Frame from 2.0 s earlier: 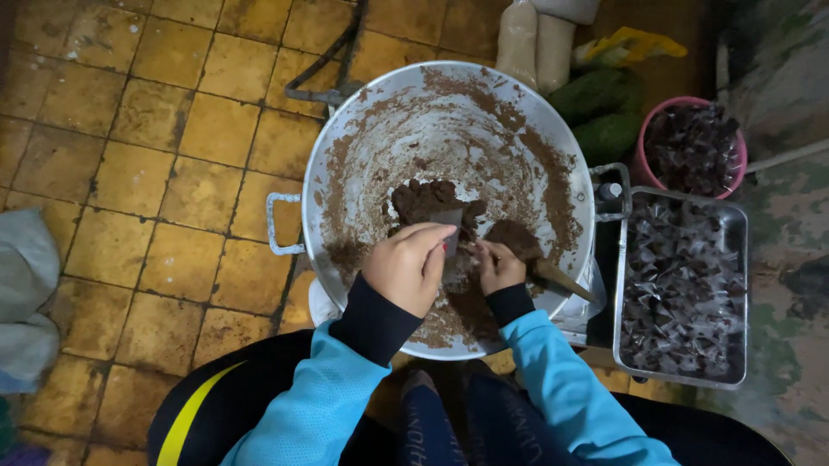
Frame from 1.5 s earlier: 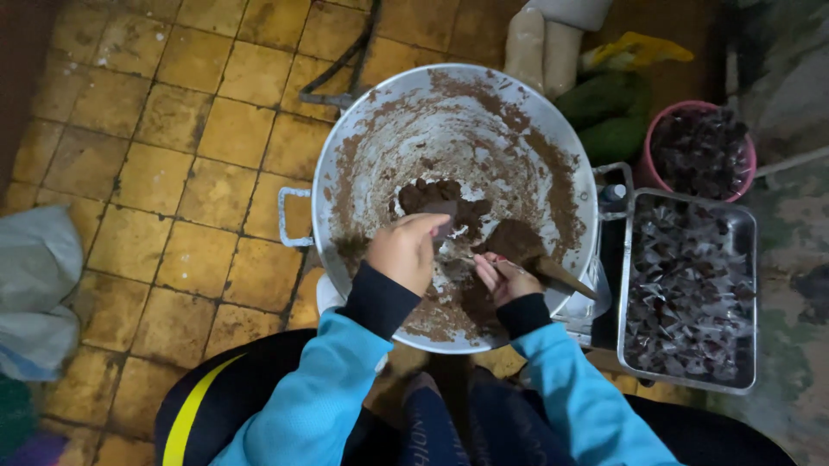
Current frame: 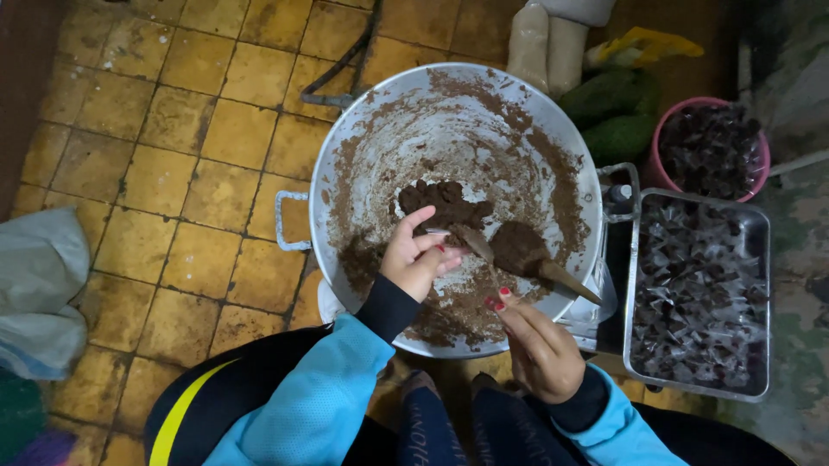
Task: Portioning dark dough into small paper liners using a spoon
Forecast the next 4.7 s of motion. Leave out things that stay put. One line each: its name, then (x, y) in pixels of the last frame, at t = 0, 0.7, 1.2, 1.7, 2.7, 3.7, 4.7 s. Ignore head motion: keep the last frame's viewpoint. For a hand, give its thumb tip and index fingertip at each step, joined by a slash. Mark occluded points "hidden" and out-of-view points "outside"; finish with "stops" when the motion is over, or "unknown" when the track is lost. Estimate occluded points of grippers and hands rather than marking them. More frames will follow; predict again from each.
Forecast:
metal spoon: (490, 263) (520, 245) (522, 243) (473, 265) (511, 258) (508, 251) (453, 251)
small clear wrapper for dough: (448, 238) (463, 232) (461, 231) (450, 226) (428, 234) (461, 215) (444, 199)
left hand: (436, 249)/(430, 211) (447, 253)/(458, 221) (441, 250)/(452, 221) (432, 240)/(441, 209) (406, 246)/(413, 228) (436, 227)/(455, 205) (421, 215)/(435, 189)
right hand: (507, 320)/(506, 307) (565, 308)/(551, 294) (577, 293)/(562, 279) (491, 272)/(479, 253) (574, 257)/(556, 253) (546, 309)/(536, 293) (471, 275)/(454, 252)

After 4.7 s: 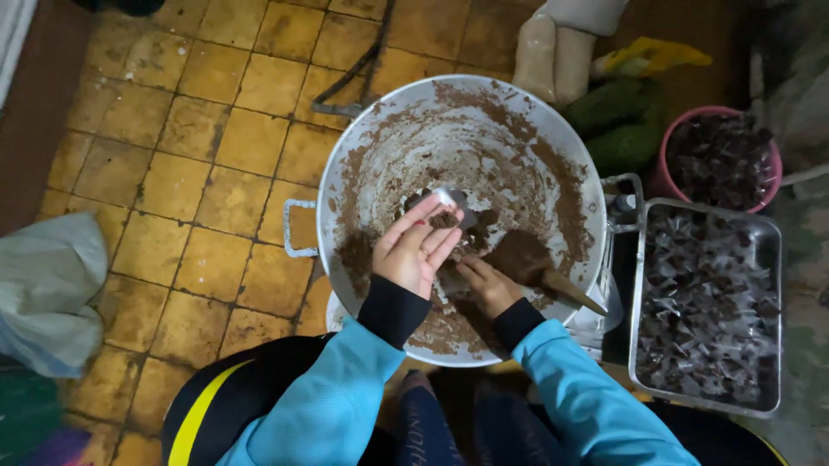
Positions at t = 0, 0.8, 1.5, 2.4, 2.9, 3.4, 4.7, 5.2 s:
metal spoon: (456, 260) (534, 251) (484, 255) (496, 270) (545, 236) (532, 267) stops
small clear wrapper for dough: (446, 211) (446, 225) (462, 226) (458, 235) (464, 236) (494, 274) (501, 289) (510, 284)
left hand: (422, 226)/(437, 200) (422, 232)/(437, 210) (434, 239)/(450, 225) (434, 239)/(451, 216) (447, 258)/(458, 224) (471, 288)/(493, 251) (500, 312)/(516, 276) (497, 293)/(505, 255)
right hand: (474, 284)/(457, 262) (603, 252)/(584, 244) (512, 312)/(505, 298) (548, 335)/(533, 317) (611, 266)/(586, 253) (560, 264)/(565, 233) (526, 299)/(528, 289) (522, 306)/(521, 270)

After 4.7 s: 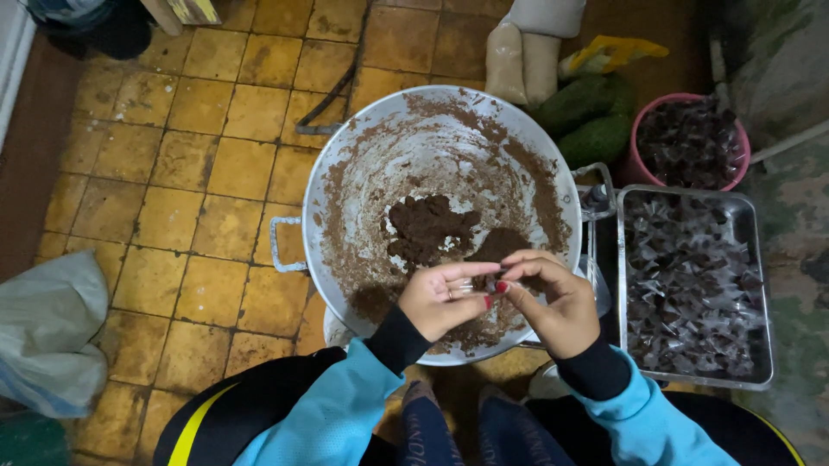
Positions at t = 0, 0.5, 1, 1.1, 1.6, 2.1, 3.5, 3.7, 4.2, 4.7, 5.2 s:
small clear wrapper for dough: (482, 282) (491, 277) (482, 274) (480, 270) (479, 275) (475, 273) (488, 270) (492, 273) (488, 270) (490, 267) (475, 259)
left hand: (484, 305)/(496, 269) (479, 287)/(484, 251) (477, 290)/(478, 243) (474, 285)/(476, 243) (474, 290)/(481, 248) (450, 284)/(464, 249) (469, 278)/(475, 242) (471, 283)/(484, 264) (466, 286)/(477, 284) (480, 286)/(484, 244) (461, 280)/(474, 234)
right hand: (505, 289)/(506, 279) (504, 297)/(500, 263) (504, 294)/(501, 258) (506, 293)/(505, 259) (516, 281)/(501, 270) (502, 277)/(495, 261) (518, 266)/(502, 255) (519, 268)/(504, 253) (522, 273)/(506, 262) (518, 267)/(503, 253) (543, 239)/(540, 230)

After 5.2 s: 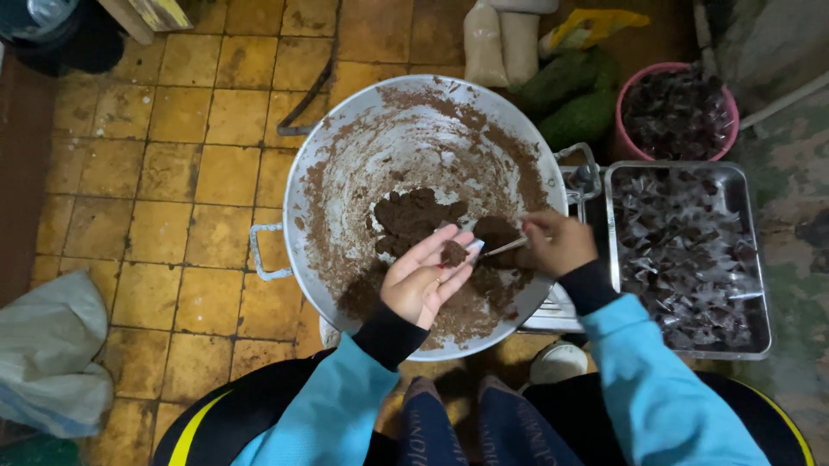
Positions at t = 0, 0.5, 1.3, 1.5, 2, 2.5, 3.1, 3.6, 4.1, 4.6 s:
metal spoon: (503, 249) (490, 253) (506, 262) (504, 259) (518, 243) (518, 243) (495, 256) (506, 244) (503, 245) (501, 253)
right hand: (528, 225)/(524, 216) (503, 251)/(501, 249) (557, 264)/(565, 262) (543, 261)/(552, 260) (563, 252)/(571, 253) (563, 253)/(572, 242) (564, 261)/(540, 249) (580, 252)/(550, 236) (562, 252)/(547, 236) (557, 268)/(541, 251)

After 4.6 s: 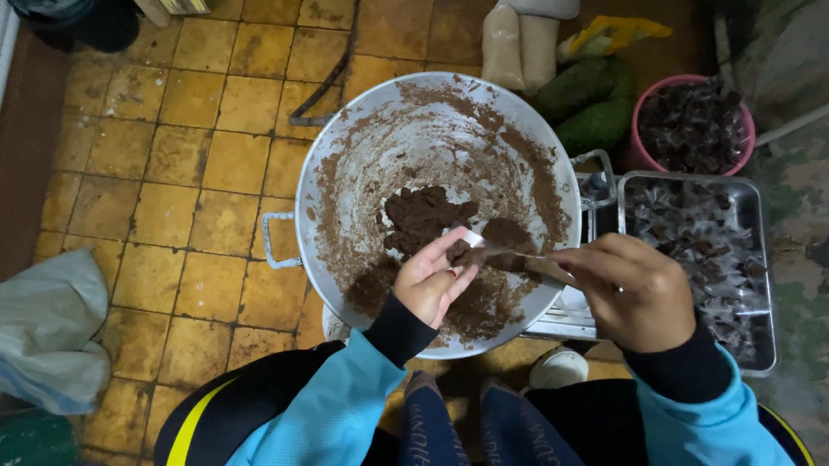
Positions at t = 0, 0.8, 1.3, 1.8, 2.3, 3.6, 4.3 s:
metal spoon: (518, 254) (525, 252) (525, 247) (523, 256) (535, 250) (525, 258) (516, 273)
left hand: (455, 276)/(465, 231) (455, 280)/(467, 231) (462, 284)/(476, 234) (458, 282)/(469, 234) (456, 283)/(467, 235) (459, 284)/(472, 234) (472, 275)/(473, 228)
right hand: (573, 273)/(559, 255) (586, 265)/(575, 250) (583, 259)/(571, 243) (593, 273)/(573, 252) (604, 265)/(584, 247) (576, 271)/(566, 255) (532, 287)/(532, 264)

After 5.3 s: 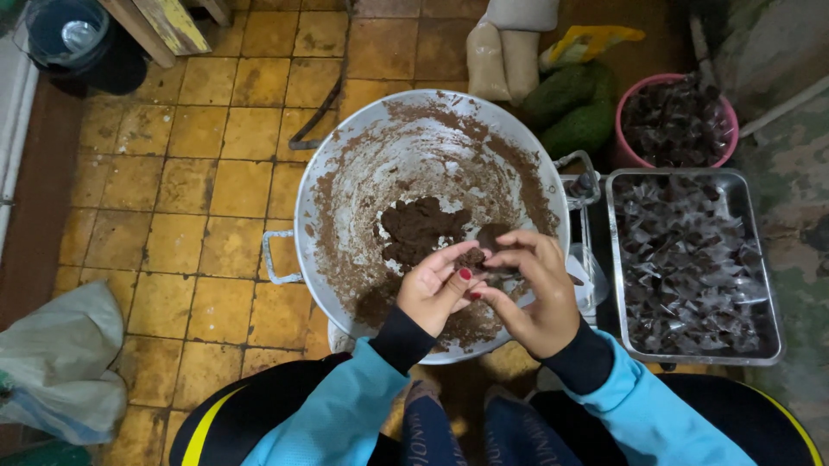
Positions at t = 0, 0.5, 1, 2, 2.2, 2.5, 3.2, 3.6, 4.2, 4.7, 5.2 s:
small clear wrapper for dough: (473, 261) (478, 265) (485, 267) (487, 275) (485, 278) (482, 285) (486, 294) (479, 290) (481, 268) stops
left hand: (467, 271)/(473, 246) (453, 264)/(472, 248) (472, 280)/(480, 254) (473, 282)/(475, 258) (465, 282)/(471, 271) (466, 285)/(468, 280) (472, 291)/(475, 284) (470, 290)/(469, 284) (451, 270)/(459, 267) (480, 291)/(480, 265) (482, 282)/(481, 262)
right hand: (484, 291)/(496, 266) (496, 277)/(496, 269) (502, 267)/(503, 258) (508, 273)/(503, 260) (508, 278)/(502, 267) (498, 285)/(495, 278) (498, 296)/(493, 286) (488, 295)/(484, 287) (501, 272)/(498, 263) (498, 274)/(496, 265) (495, 273)/(490, 262)

